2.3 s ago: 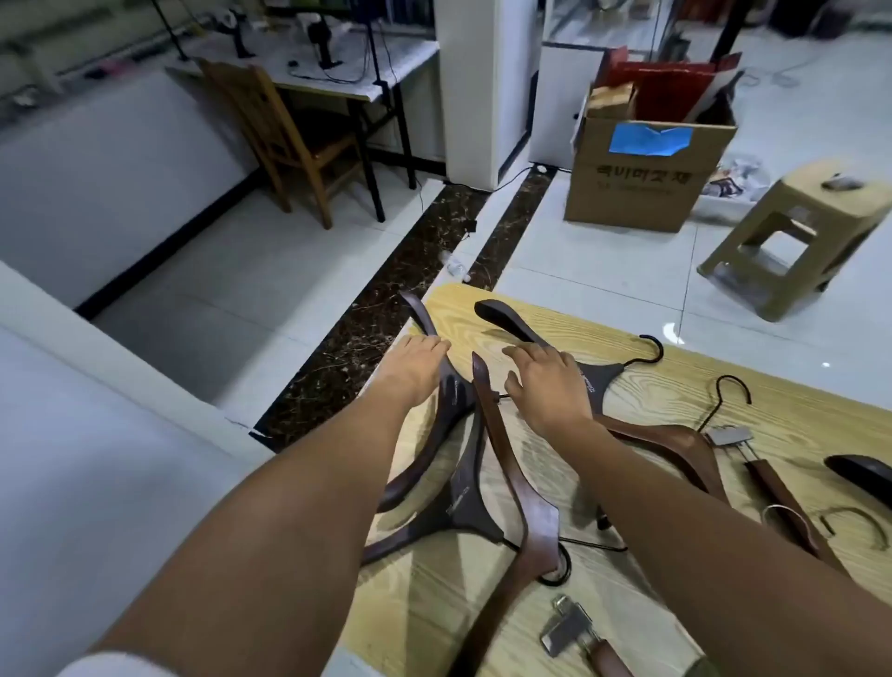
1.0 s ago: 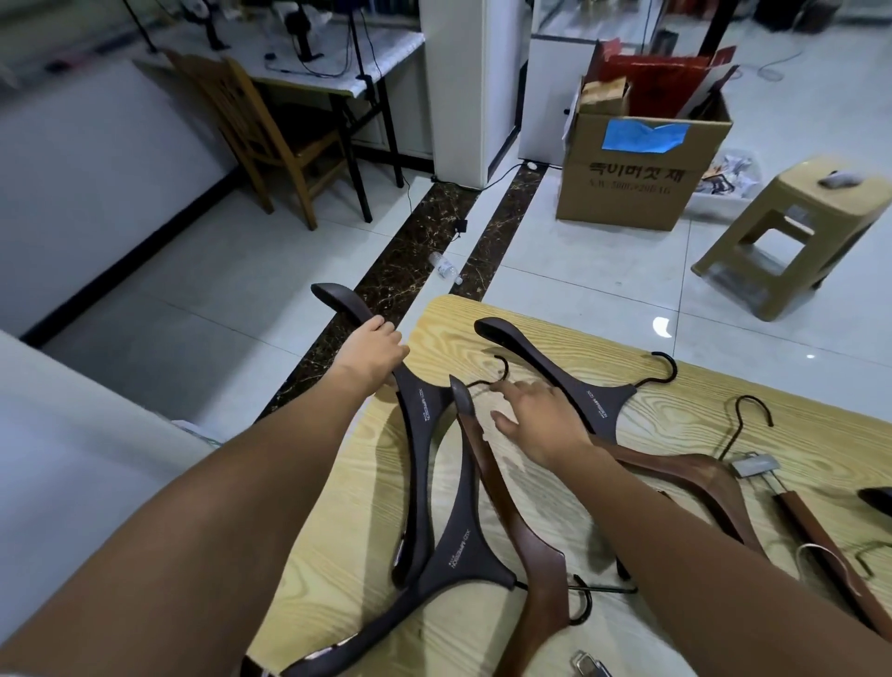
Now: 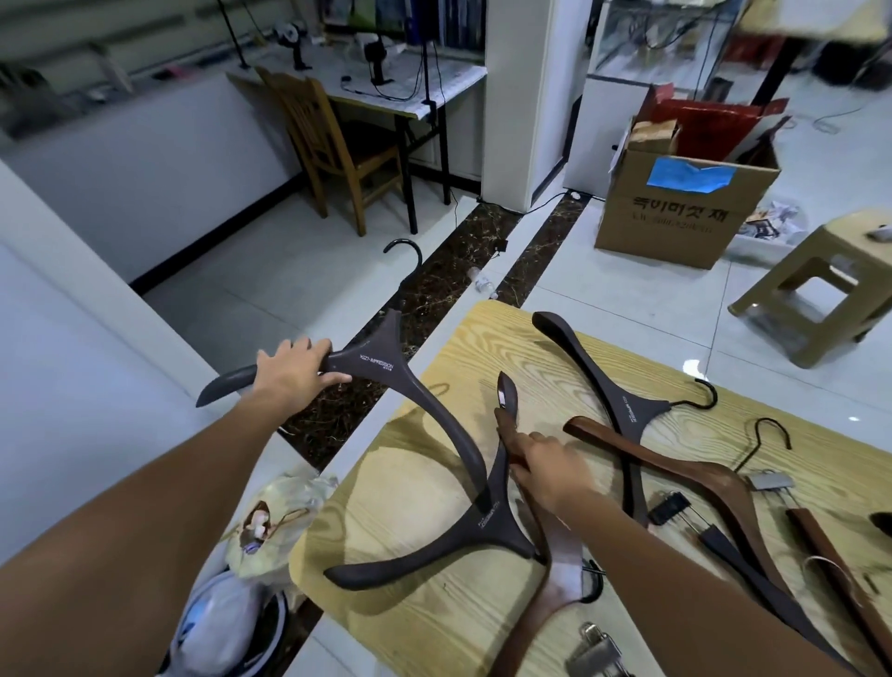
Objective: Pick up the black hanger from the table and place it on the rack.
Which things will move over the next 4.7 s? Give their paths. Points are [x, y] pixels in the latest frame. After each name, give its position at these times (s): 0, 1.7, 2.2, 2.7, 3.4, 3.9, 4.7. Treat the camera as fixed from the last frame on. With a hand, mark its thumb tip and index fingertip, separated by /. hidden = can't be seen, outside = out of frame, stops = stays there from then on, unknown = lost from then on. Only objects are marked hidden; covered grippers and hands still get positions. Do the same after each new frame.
black plastic suit hanger: [381, 357] [340, 385] [343, 367] [320, 336] outside hidden hidden
black plastic suit hanger: [491, 518] [492, 515] [447, 474] [478, 394] [414, 351] outside hidden
brown wooden hanger: [563, 558] [614, 562] [614, 562] hidden hidden hidden hidden
left hand: [350, 374]/[323, 361] [309, 407]/[294, 395] [311, 385]/[297, 373] [285, 360]/[268, 348] outside unknown
right hand: [513, 458]/[510, 424] [421, 536]/[484, 516] [448, 533]/[471, 512] [504, 437]/[517, 429] [455, 387]/[523, 373] outside/[262, 567] unknown

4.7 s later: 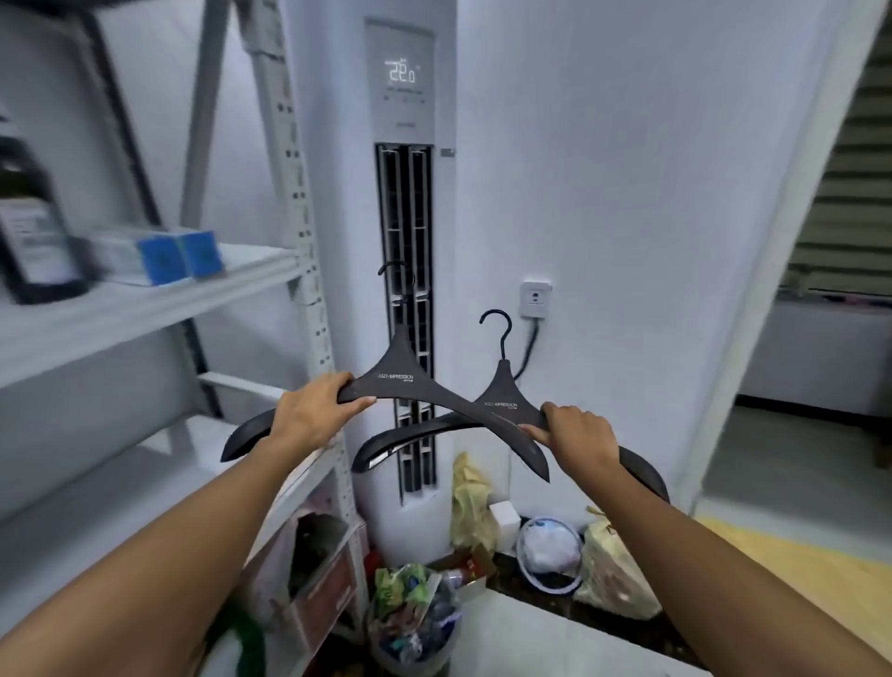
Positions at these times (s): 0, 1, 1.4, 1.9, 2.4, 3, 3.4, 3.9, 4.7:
black plastic suit hanger: [397, 374] [72, 531] [28, 522] [83, 492] [138, 482] [138, 479] [138, 476] [137, 477] [169, 464]
black plastic suit hanger: [502, 403] [308, 480] [270, 449] [199, 462] [201, 468] [180, 474] [165, 484] [164, 485] [177, 484]
left hand: [375, 391]/[354, 393] [45, 576]/[4, 616] [4, 559]/outside [64, 521]/[24, 549] [130, 502]/[105, 521] [121, 492]/[91, 503] [138, 498]/[102, 499] [144, 506]/[101, 499] [131, 444]/[113, 423]
right hand: [520, 422]/[553, 420] [330, 493]/[358, 471] [296, 460]/[321, 441] [227, 464]/[249, 446] [227, 465]/[242, 452] [204, 468]/[218, 456] [189, 479]/[194, 463] [190, 477]/[192, 463] [183, 422]/[177, 407]

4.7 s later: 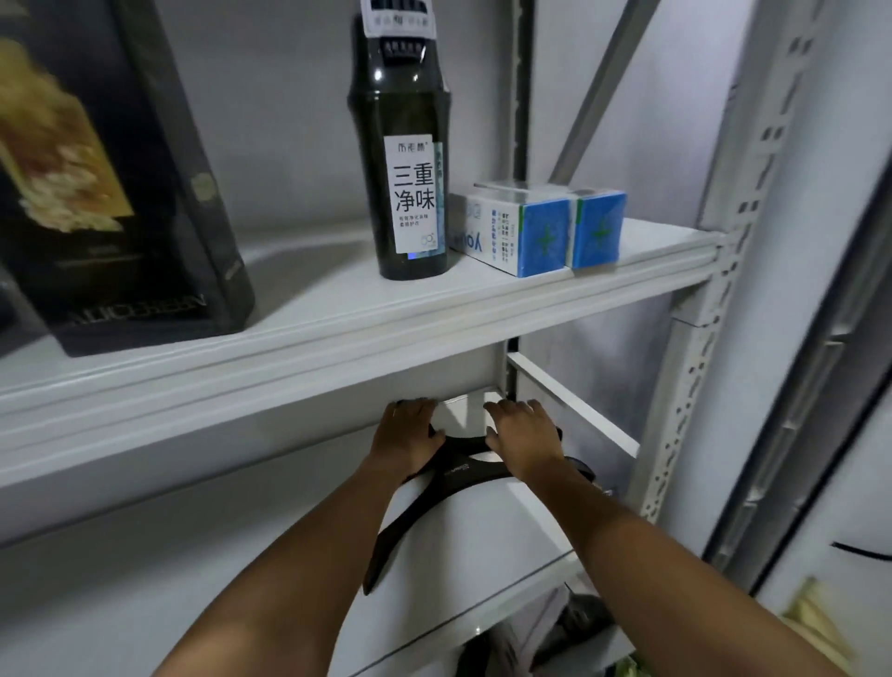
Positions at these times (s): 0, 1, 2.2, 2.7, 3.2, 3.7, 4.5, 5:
left hand: [440, 424]/[433, 394] outside unknown
right hand: [490, 423]/[488, 401] outside unknown

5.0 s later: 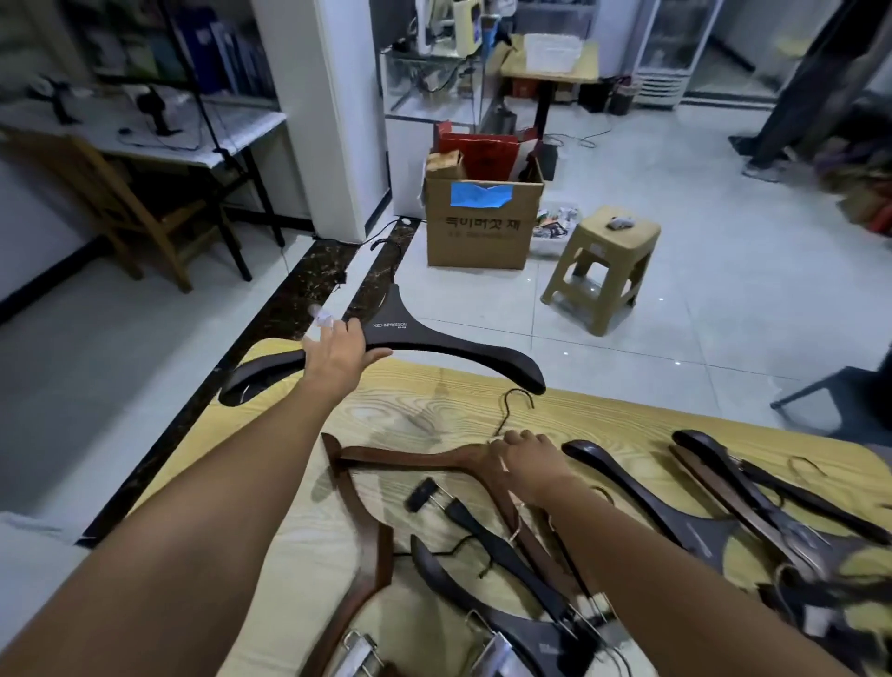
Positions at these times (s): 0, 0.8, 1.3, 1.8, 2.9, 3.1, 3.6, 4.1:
black plastic suit hanger: [392, 324] [556, 426] [532, 442] [475, 453] [440, 462] [449, 455] [452, 466] [415, 463]
black clip hanger: [505, 553] [505, 553] [505, 553] [505, 553] [509, 503] stops
wooden clip hanger: [563, 530] [563, 530] [563, 530] [568, 524] [587, 493] [599, 514] stops
left hand: [387, 347]/[347, 336] [551, 444]/[510, 430] [523, 465]/[482, 457] [473, 474]/[427, 472] [438, 484]/[392, 478] [448, 479]/[401, 470] [449, 488]/[400, 478] [410, 491]/[360, 480]
right hand: [503, 465]/[491, 441] [725, 578]/[707, 536] [657, 586]/[636, 553] [549, 631]/[566, 566] [572, 542]/[571, 501] [568, 571]/[550, 534] outside/[529, 655] outside/[498, 650]

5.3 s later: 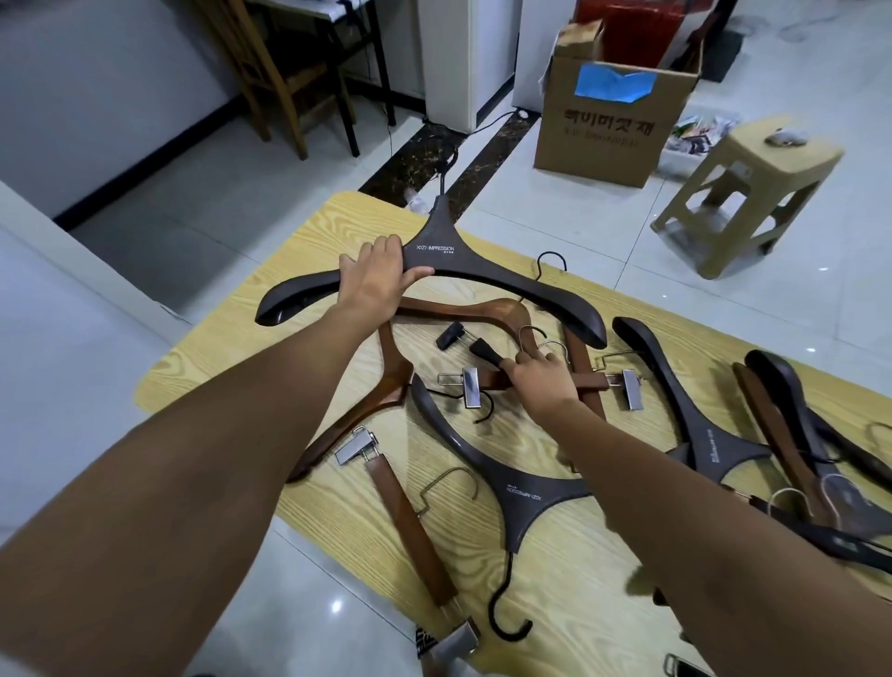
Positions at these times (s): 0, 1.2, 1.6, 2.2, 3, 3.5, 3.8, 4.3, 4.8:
black plastic suit hanger: [438, 247] [420, 268] [428, 245] [410, 217] [23, 262] [45, 287] [109, 271] [210, 309] [243, 307]
black plastic suit hanger: [523, 496] [522, 490] [514, 475] [382, 451] [259, 441] [305, 426] [309, 464] [318, 458] [315, 431]
left hand: [429, 264]/[392, 254] [411, 286]/[375, 277] [420, 262]/[379, 252] [400, 240]/[352, 227] [23, 305]/outside [39, 327]/outside [110, 309]/[44, 298] [204, 336]/[162, 331] [237, 327]/[203, 322]
right hand: [525, 381]/[506, 360] [473, 429]/[453, 438] [494, 411]/[451, 407] [432, 415]/[422, 378] [350, 400]/[335, 362] [388, 367]/[368, 342] [382, 396]/[359, 382] [376, 415]/[356, 399] [372, 407]/[357, 383]

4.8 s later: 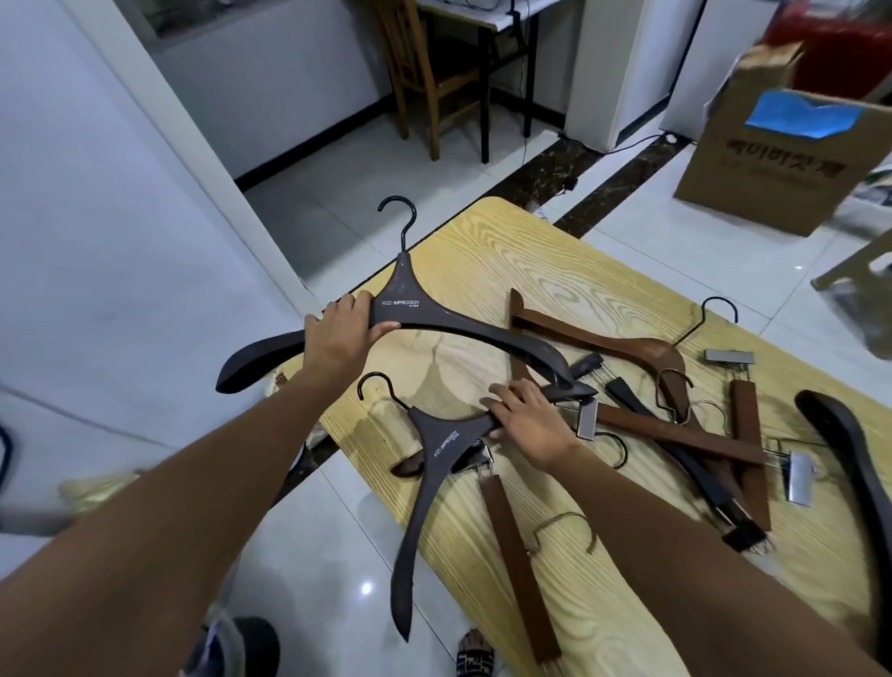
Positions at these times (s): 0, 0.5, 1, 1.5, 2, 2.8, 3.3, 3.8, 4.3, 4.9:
black plastic suit hanger: [403, 300] [458, 314] [497, 354] [525, 357] [519, 346] [436, 303] [398, 323] [245, 321] outside hidden
black plastic suit hanger: [442, 437] [455, 446] [455, 446] [455, 446] [455, 446] [449, 445] [447, 453] [447, 462] outside hidden
wooden clip hanger: [683, 436] [695, 440] [691, 445] [692, 442] [699, 451] [689, 448] [689, 448] hidden hidden hidden
left hand: [396, 319]/[364, 307] [455, 333]/[420, 328] [493, 370]/[458, 365] [544, 400]/[518, 342] [520, 373]/[513, 332] [422, 323]/[395, 319] [382, 343]/[355, 335] [235, 358]/[194, 357] outside unknown
right hand: [496, 424]/[484, 396] [584, 421]/[618, 393] [598, 450]/[611, 413] [607, 419]/[614, 395] [606, 452]/[608, 420] [497, 421]/[497, 389] [492, 436]/[500, 403] [493, 447]/[512, 393] [273, 634]/[311, 516] outside

